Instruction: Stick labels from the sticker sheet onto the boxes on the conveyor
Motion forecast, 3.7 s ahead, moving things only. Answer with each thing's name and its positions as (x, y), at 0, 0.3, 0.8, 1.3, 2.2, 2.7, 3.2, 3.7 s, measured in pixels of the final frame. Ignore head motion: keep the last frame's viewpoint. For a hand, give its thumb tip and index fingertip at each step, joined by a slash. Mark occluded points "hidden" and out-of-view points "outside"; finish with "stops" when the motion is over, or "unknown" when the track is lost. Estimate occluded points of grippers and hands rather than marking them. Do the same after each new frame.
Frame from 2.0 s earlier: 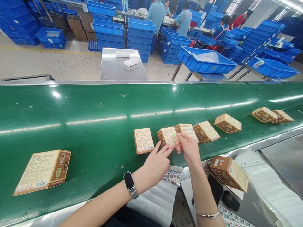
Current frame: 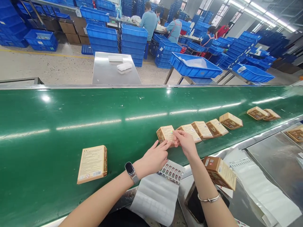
sticker sheet: (170, 172) (176, 178) (139, 201) (126, 191) (140, 190) outside outside outside
left hand: (166, 159)/(164, 165) (172, 168)/(170, 171) (136, 188)/(132, 194) (119, 185)/(120, 188) (134, 186)/(133, 189) (48, 225)/(64, 220) outside outside
right hand: (172, 131)/(174, 134) (177, 128)/(180, 126) (144, 184)/(140, 182) (134, 175)/(132, 178) (148, 144)/(154, 141) (52, 221)/(48, 216) outside outside

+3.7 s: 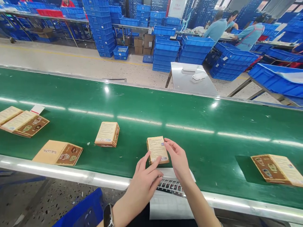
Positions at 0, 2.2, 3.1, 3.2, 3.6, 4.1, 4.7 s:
sticker sheet: (170, 186) outside outside outside outside outside outside
left hand: (158, 175)/(163, 178) outside outside outside outside outside outside

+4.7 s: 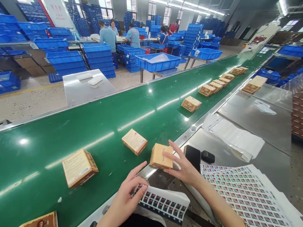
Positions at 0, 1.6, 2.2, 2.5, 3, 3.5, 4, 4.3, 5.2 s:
sticker sheet: (162, 203) outside outside outside outside outside outside outside (137, 152)
tan and brown box: (161, 156) (60, 222) (63, 190) (72, 191) (125, 158) stops
tan and brown box: (80, 167) (80, 167) (131, 147) (115, 161) hidden hidden (151, 138) stops
tan and brown box: (42, 221) (42, 221) (123, 154) (107, 167) (140, 148) stops
tan and brown box: hidden outside outside outside outside (50, 214) (76, 194) (79, 187) (79, 187)
left hand: (146, 184)/(149, 191) outside outside outside outside outside outside outside (138, 149)/(138, 150)
right hand: (166, 168)/(163, 153) outside/(47, 216) (114, 160)/(121, 138) (86, 184)/(93, 154) outside outside outside (2, 215)/(16, 199) (140, 141)/(136, 144)

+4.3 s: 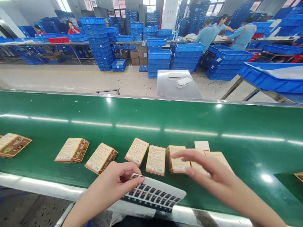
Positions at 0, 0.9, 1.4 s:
sticker sheet: (154, 194) (296, 203) (291, 209)
left hand: (144, 178)/(138, 186) (290, 197)/(282, 195) (269, 199)/(274, 200)
right hand: (184, 168)/(175, 156) outside (267, 154)/(262, 159)

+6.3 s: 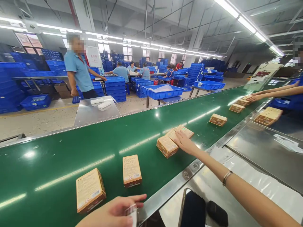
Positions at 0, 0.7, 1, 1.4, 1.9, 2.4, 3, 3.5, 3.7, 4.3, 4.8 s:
sticker sheet: (133, 216) outside outside hidden hidden outside outside outside outside outside outside
tan and brown box: (186, 132) (160, 155) (142, 170) (70, 220) outside stops
tan and brown box: (176, 137) (151, 164) (131, 179) outside outside stops
tan and brown box: (167, 146) (139, 173) (118, 189) outside outside stops
tan and brown box: (132, 170) (132, 170) (96, 198) outside outside stops
tan and brown box: (90, 189) (90, 189) (90, 189) outside outside stops
left hand: (129, 224)/(137, 212) outside outside unknown
right hand: (174, 138)/(173, 133) (151, 169)/(153, 149) (124, 192)/(130, 165) outside/(53, 214) outside outside outside (52, 208)/(69, 199) outside outside outside

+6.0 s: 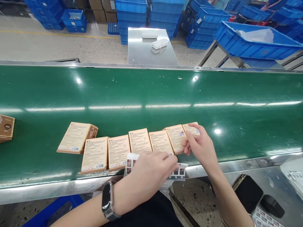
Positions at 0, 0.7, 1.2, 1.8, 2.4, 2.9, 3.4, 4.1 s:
sticker sheet: (159, 169) (170, 172) (188, 173) (191, 180) (198, 177) (217, 175) (237, 167) (264, 172)
left hand: (177, 166)/(170, 170) (165, 167)/(159, 173) (184, 172)/(182, 168) (199, 172)/(197, 170) (195, 173)/(190, 180) (213, 169)/(209, 177) (231, 164)/(227, 166) (254, 166)/(246, 167)
right hand: (185, 131)/(186, 127) (185, 169)/(176, 168) (195, 136)/(195, 138) (208, 173)/(201, 165) (216, 174)/(208, 173) (233, 169)/(228, 171) (249, 127)/(241, 133) (259, 125)/(252, 124)

